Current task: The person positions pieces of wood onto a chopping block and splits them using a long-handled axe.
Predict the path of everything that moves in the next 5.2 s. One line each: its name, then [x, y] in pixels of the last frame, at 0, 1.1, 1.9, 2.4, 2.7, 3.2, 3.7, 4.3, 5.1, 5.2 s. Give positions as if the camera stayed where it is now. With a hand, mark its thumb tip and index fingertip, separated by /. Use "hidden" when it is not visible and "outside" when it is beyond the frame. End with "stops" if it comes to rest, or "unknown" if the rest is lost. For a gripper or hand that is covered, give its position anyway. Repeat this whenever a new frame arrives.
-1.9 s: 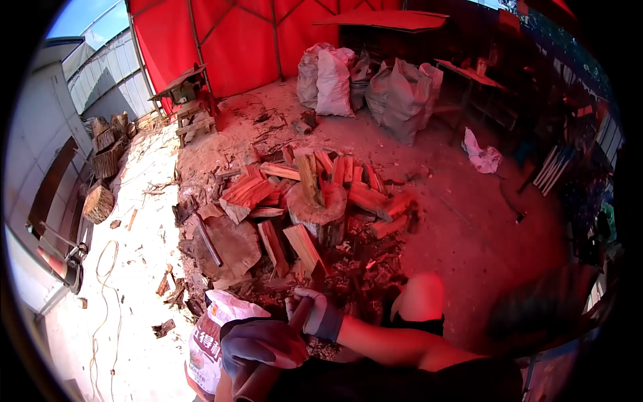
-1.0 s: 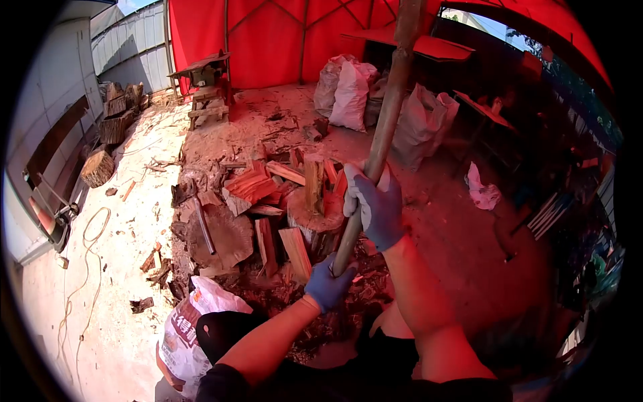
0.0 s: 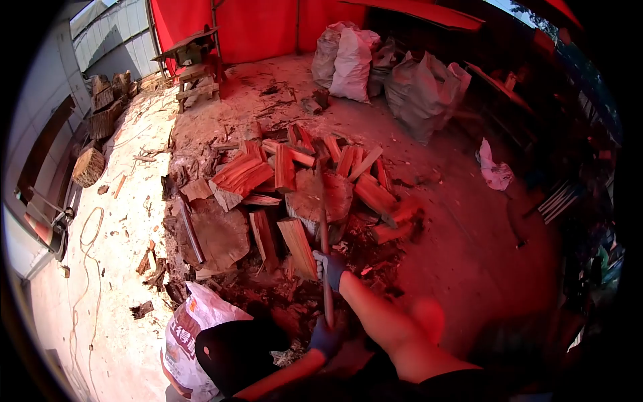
long-handled axe with metal pipe handle: [325, 241] [242, 261] [233, 222] [234, 223] [235, 225] [229, 230] [227, 234] [222, 231] stops
pale flat-faced block of wood: [298, 248] [298, 245] [304, 204] [309, 176] [310, 176] [311, 176] [308, 175] [322, 171] [317, 183] [317, 183]
left hand: [343, 325]/[333, 322] [222, 234]/[219, 232] [238, 208]/[238, 212] [241, 210]/[242, 214] [242, 212]/[242, 215] [239, 215]/[239, 220] [239, 220]/[237, 224] stops
right hand: [313, 251]/[317, 257] [306, 252]/[310, 264] [307, 197]/[310, 184] [314, 175]/[315, 159] [318, 177]/[320, 166] [319, 174]/[320, 165] [313, 181]/[320, 165] [330, 162]/[331, 148] [299, 164]/[300, 164] [298, 163]/[298, 163]

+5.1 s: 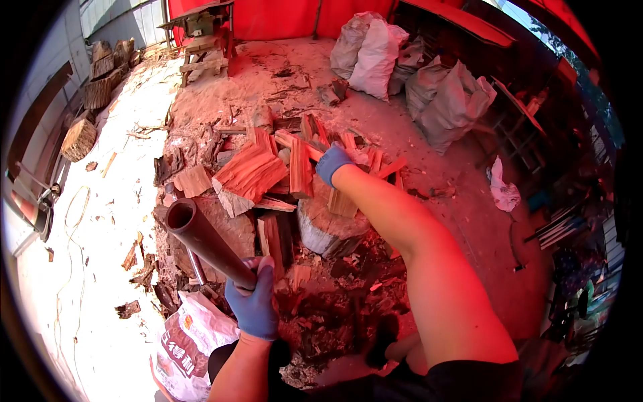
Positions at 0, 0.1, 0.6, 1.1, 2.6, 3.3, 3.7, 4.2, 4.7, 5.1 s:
long-handled axe with metal pipe handle: [241, 275] [244, 278] [251, 316] outside [267, 283] [245, 220] [254, 219] [262, 223] [259, 225] [257, 228]
pale flat-faced block of wood: [342, 193] [342, 193] [349, 181] [340, 175] [340, 175] [325, 158] [345, 167] [338, 162] stops
left hand: [268, 265]/[262, 265] [270, 267]/[263, 266] [281, 306]/[270, 298] outside [269, 267]/[267, 262] [261, 205]/[259, 210] [261, 203]/[259, 207] [271, 207]/[266, 209] [270, 208]/[267, 212] [268, 210]/[264, 214]
right hand: [330, 173]/[329, 172] [330, 172]/[328, 171] [343, 212]/[353, 200] [328, 362]/[302, 373] [342, 216]/[334, 234] [329, 156]/[326, 164] [344, 190]/[354, 170] [345, 188]/[351, 168] [341, 188]/[347, 162] [342, 189]/[347, 164]

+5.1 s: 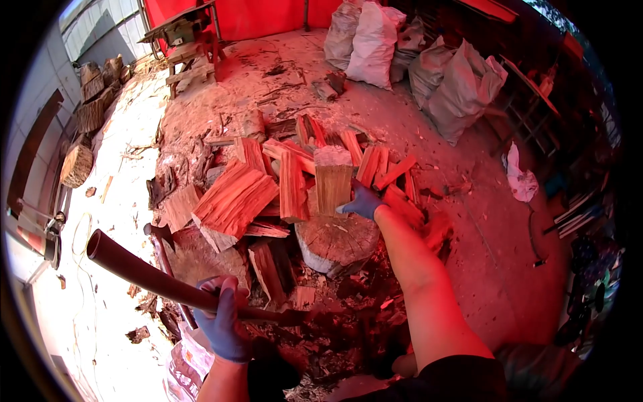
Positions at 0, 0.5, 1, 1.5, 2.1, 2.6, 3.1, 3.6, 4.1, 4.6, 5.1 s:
long-handled axe with metal pipe handle: [216, 305] [239, 317] outside [386, 386] hidden [300, 307] outside outside [225, 352] [247, 326] [287, 301]
pale flat-faced block of wood: [333, 181] [333, 187] [333, 187] [333, 187] [333, 187] [333, 187] [333, 187] [333, 187] [283, 211] [387, 213] [426, 254]
left hand: [225, 285]/[226, 283] [251, 324]/[253, 318] unknown
right hand: [339, 211]/[344, 178] [324, 315]/[309, 330] outside [359, 401]/outside unknown

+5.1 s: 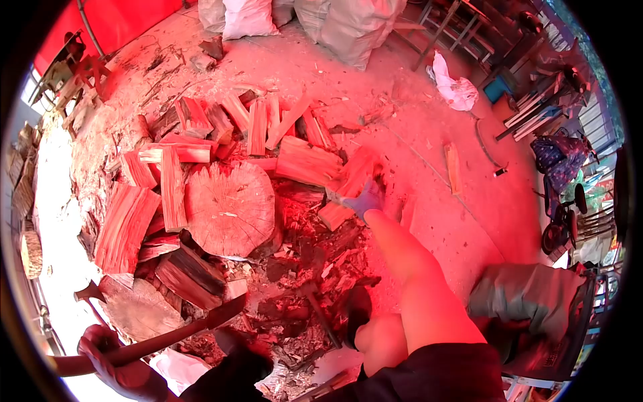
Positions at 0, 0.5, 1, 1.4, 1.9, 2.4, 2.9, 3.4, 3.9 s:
long-handled axe with metal pipe handle: [161, 342] [149, 341] [120, 373] [117, 383] [113, 392] outside outside outside hidden
pale flat-faced block of wood: [345, 212] [395, 229] [425, 239] stops
large knotty chunk of wood: [358, 175] [356, 161] [289, 152] [187, 193] [192, 189] [198, 193] stops
left hand: [95, 351]/[87, 326] [92, 345]/[103, 327] [108, 366]/[87, 340] [113, 375]/[93, 353] [105, 377]/[112, 374] [123, 397]/[126, 391] unknown
right hand: [346, 201]/[372, 175] [359, 172]/[370, 153] [306, 126]/[282, 75] [181, 186]/[152, 149] [174, 200]/[154, 137] [169, 293]/[191, 311] outside outside unknown

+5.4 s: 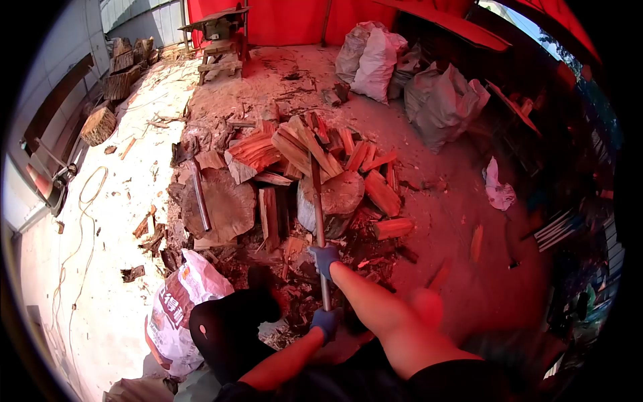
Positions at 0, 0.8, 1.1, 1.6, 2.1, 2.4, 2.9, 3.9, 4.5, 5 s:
long-handled axe with metal pipe handle: [320, 223] [337, 249] [336, 250] [365, 191] [341, 235] [373, 176] [340, 242] [448, 212] [383, 271] [377, 278]
large knotty chunk of wood: [304, 149] [359, 167] [359, 166] [361, 168] [361, 168] [361, 168] [355, 170] [475, 101] [410, 228] [395, 226]
left hand: [342, 309]/[338, 317] [324, 334]/[321, 339] [320, 332]/[315, 331] [334, 293]/[330, 290] [327, 330]/[322, 331] [330, 298]/[324, 294] [320, 325]/[315, 323] [344, 311]/[338, 304] [353, 338]/[346, 335] [367, 311]/[360, 298]
right hand: [307, 247]/[316, 252] [319, 263]/[321, 273] [316, 266]/[320, 278] [337, 223]/[340, 239] [321, 260]/[324, 272] [334, 239]/[332, 249] [320, 256]/[322, 267] [398, 251]/[393, 270] [373, 256]/[372, 273] [360, 275]/[359, 278]

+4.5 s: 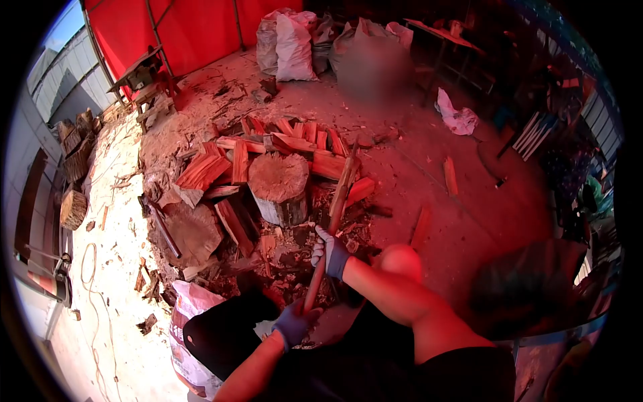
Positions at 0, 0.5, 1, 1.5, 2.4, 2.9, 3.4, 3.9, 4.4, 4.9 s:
long-handled axe with metal pipe handle: [330, 236] [345, 245] [318, 228] [284, 213] [211, 185] [211, 151] [229, 139] [230, 155] [242, 159] [239, 160]
large knotty chunk of wood: [344, 186] [344, 189] [341, 198] [322, 218] [304, 231] [419, 195] [439, 173] stops
tan split stick of firewood: hidden hidden hidden hidden hidden [267, 106] [265, 119] [353, 147] [413, 175] [413, 175]
short rectangular piece of firewood: [361, 190] [361, 190] [361, 190] [361, 190] [361, 190] [361, 190] [361, 190] [361, 190] [359, 185] [382, 185]
left hand: [321, 310]/[316, 309] [339, 280]/[330, 270] [300, 282]/[302, 271] [217, 364]/[197, 319] [90, 195]/[85, 183] [149, 147]/[150, 142] [185, 138]/[194, 138] [174, 150]/[182, 145] [179, 132]/[186, 136] [182, 128]/[190, 135]
right hand: [318, 225]/[323, 242] [332, 247]/[332, 251] [313, 213]/[310, 220] [254, 202]/[249, 225] [324, 243]/[326, 230] [395, 183]/[399, 180] [266, 146]/[271, 127] [373, 138]/[377, 140] [340, 205]/[337, 191] [322, 168]/[318, 155]

